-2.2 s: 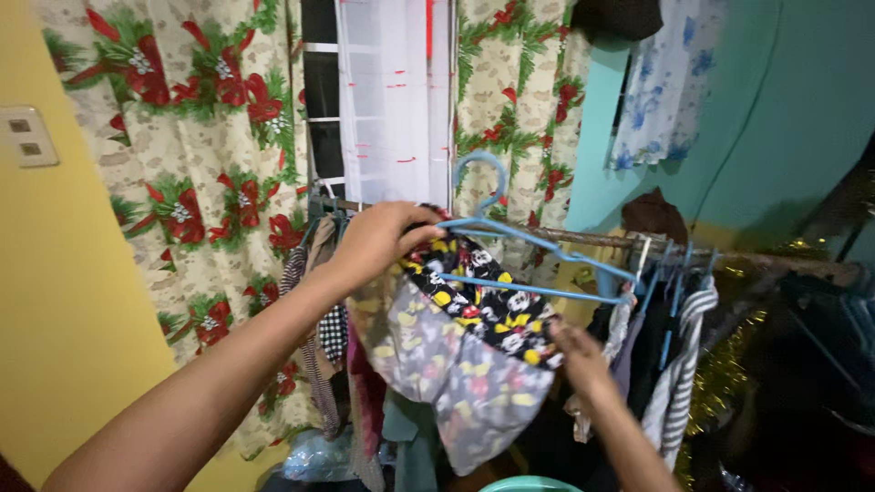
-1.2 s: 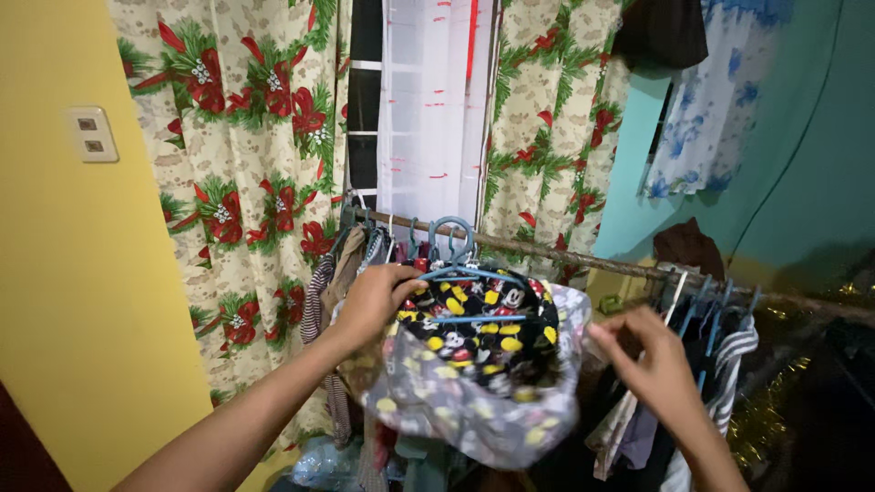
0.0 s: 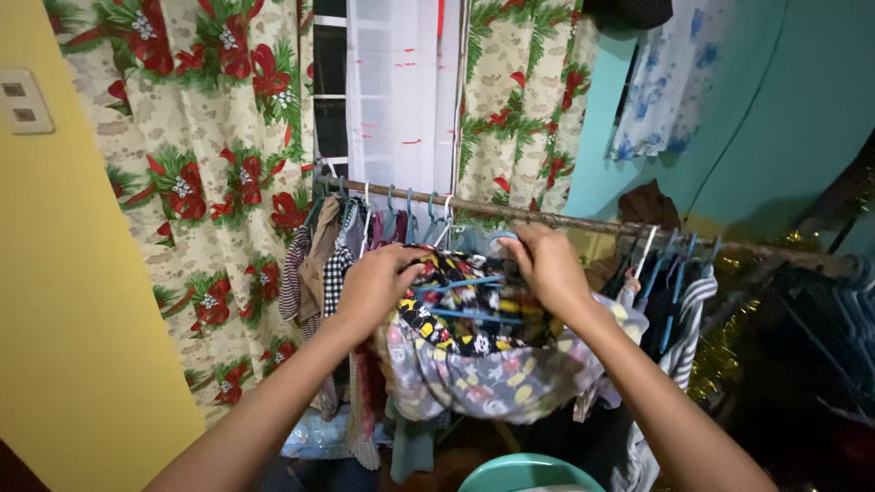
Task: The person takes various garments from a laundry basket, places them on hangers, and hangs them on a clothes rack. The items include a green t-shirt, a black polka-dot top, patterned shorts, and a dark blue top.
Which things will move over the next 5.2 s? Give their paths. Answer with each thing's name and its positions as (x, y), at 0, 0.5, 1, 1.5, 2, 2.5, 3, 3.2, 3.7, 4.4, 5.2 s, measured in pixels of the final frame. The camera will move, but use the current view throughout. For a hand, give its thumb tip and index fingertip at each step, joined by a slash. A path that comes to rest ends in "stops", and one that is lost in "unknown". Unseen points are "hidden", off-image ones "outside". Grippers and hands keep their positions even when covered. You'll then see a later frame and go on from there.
Mickey Mouse patterned shorts: (492, 339) (489, 346) (476, 359) (460, 362) (465, 369) (463, 376) (471, 345) (472, 352) (475, 346) (541, 326) (468, 282)
light blue plastic hanger: (485, 284) (506, 282) (503, 289) (481, 285) (481, 291) (471, 294) (474, 270) (476, 275) (483, 266) (546, 253) (483, 225)
left hand: (426, 270)/(426, 258) (395, 276)/(395, 262) (378, 275)/(373, 265) (413, 283)/(403, 279) (405, 287)/(407, 283) (409, 301)/(400, 302) (397, 274)/(399, 273) (378, 271)/(383, 272) (384, 271)/(388, 271) (445, 305)/(440, 276) (435, 292)/(426, 267)
right hand: (502, 239)/(520, 245) (536, 228)/(538, 246) (541, 237)/(535, 252) (542, 261)/(573, 246) (569, 325)/(571, 323) (582, 303)/(582, 305) (584, 297)/(581, 299) (594, 300)/(590, 303) (593, 304)/(590, 305) (610, 315)/(624, 321) (484, 280)/(493, 272)

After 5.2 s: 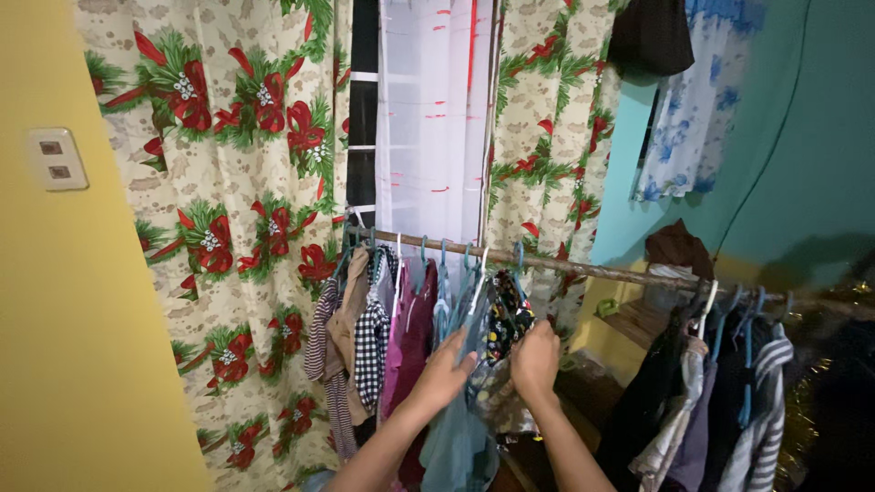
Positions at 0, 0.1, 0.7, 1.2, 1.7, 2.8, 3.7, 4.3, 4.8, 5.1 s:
Mickey Mouse patterned shorts: (506, 342) (502, 340) (505, 318) (532, 365) stops
dark blue top: hidden hidden hidden outside outside outside outside (634, 481) (611, 438) outside
left hand: (474, 355)/(461, 327) (471, 354)/(458, 326) (475, 364)/(481, 344) outside/(584, 489) outside outside (581, 437)/(575, 445) (571, 320)/(579, 333) (561, 281)/(559, 278) (613, 382)/(587, 351)
right hand: (524, 340)/(534, 332) (518, 339)/(530, 327) (506, 343)/(531, 331) outside/(583, 490) outside outside (729, 416)/(719, 430) (636, 488)/(660, 444) (619, 485)/(619, 459) (673, 408)/(648, 397)

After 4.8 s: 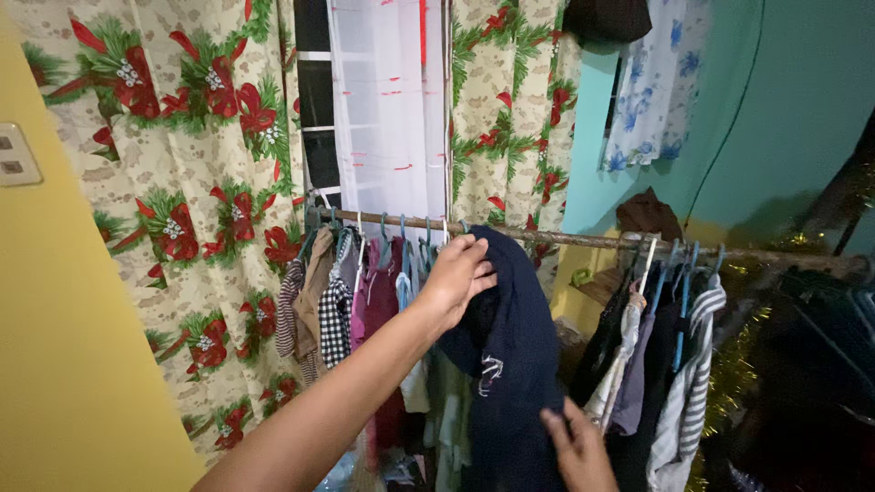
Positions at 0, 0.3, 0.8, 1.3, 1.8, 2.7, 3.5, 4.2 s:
dark blue top: (513, 362) (538, 412) (539, 425) (509, 414) (538, 403) (507, 406) (540, 390) (525, 429)
left hand: (486, 241)/(488, 240) (518, 319)/(508, 299) (515, 358)/(513, 343) (530, 347)/(516, 341) (483, 417)/(475, 378) (472, 347)/(502, 356) (545, 358)/(567, 375) (483, 352)/(500, 385)
right hand: (546, 412)/(551, 393) (583, 343)/(569, 338) (556, 341)/(545, 355) (545, 345)/(538, 344) (564, 322)/(549, 320) (553, 437)/(551, 426) (518, 427)/(515, 393) (596, 361)/(578, 362)

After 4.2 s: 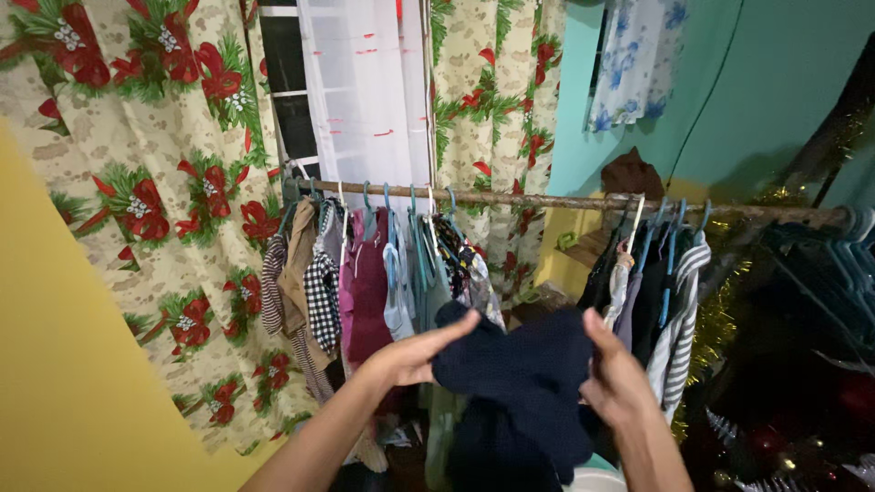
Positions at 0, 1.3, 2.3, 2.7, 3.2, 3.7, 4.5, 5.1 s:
dark blue top: (517, 390) (528, 347) (492, 384) (493, 365) (507, 363) (468, 356) (462, 363) (467, 354)
left hand: (472, 317)/(491, 349) (526, 343)/(502, 316) (486, 291)/(517, 304) (493, 281)/(521, 296) (453, 284)/(476, 285) (483, 260)/(506, 271) (464, 293)/(473, 284) (453, 272)/(473, 270)
right hand: (584, 320)/(566, 322) (579, 298)/(602, 265) (570, 329)/(557, 326) (492, 376)/(482, 378) (552, 334)/(569, 324) (495, 338)/(525, 305) (493, 304)/(481, 293) (525, 320)/(504, 320)

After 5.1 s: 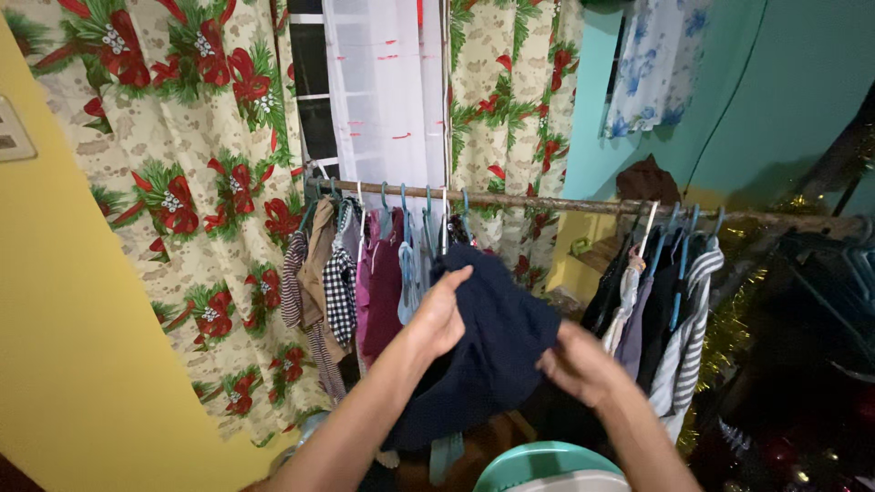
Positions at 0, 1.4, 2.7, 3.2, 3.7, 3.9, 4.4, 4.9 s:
dark blue top: (481, 348) (501, 370) (494, 370) (516, 338) (537, 324) (550, 345) (628, 369) (675, 371)
left hand: (470, 267)/(490, 266) (492, 256)/(525, 281) (526, 264)/(547, 292) (416, 299)/(425, 264) (418, 247)/(430, 206) (464, 247)/(455, 217) (649, 265)/(630, 251) (704, 276)/(683, 264)
right hand: (540, 317)/(518, 317) (586, 304)/(581, 310) (535, 286)/(544, 286) (621, 228)/(632, 222) (640, 227)/(638, 224) (654, 239)/(667, 246) (680, 292)/(692, 286) (803, 273)/(802, 270)

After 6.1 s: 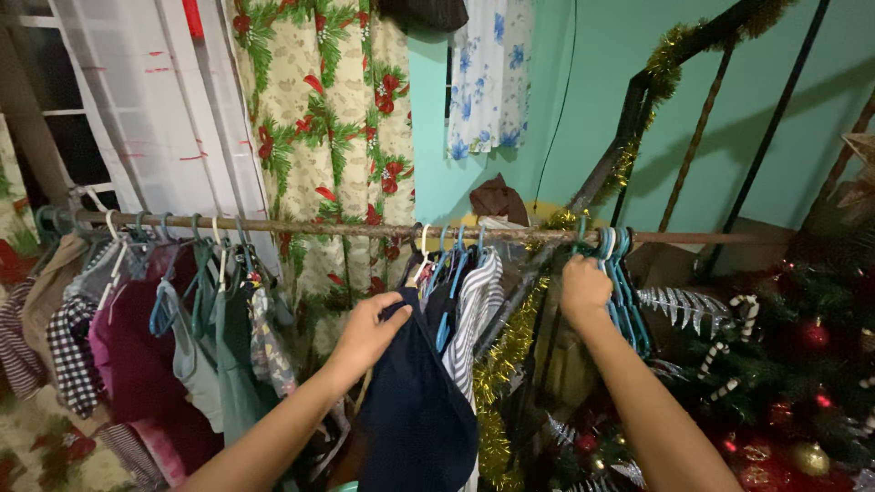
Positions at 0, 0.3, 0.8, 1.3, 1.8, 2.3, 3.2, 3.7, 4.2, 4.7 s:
dark blue top: (417, 403) (397, 411) (327, 423) (220, 418) (145, 433) (198, 387) (164, 412) (111, 424) (123, 446) (140, 445)
teal plastic hanger: (580, 267) (557, 266) (457, 275) (300, 318) (167, 314) (246, 297) (246, 337) (259, 329) (224, 314) (186, 292)
left hand: (407, 310)/(400, 299) (370, 317)/(372, 302) (281, 335)/(300, 306) (169, 328)/(198, 287) (142, 326)/(168, 282) (83, 316)/(67, 324) (166, 317)/(184, 322) (111, 308)/(134, 286) (164, 315)/(173, 305) (111, 300)/(125, 285)
right hand: (578, 269)/(581, 267) (562, 271)/(568, 264) (507, 326)/(508, 288) (380, 383)/(380, 330) (248, 332)/(265, 321) (299, 321)/(315, 313) (304, 350)/(310, 341) (319, 345)/(326, 335) (285, 363)/(308, 346) (258, 421)/(266, 418)

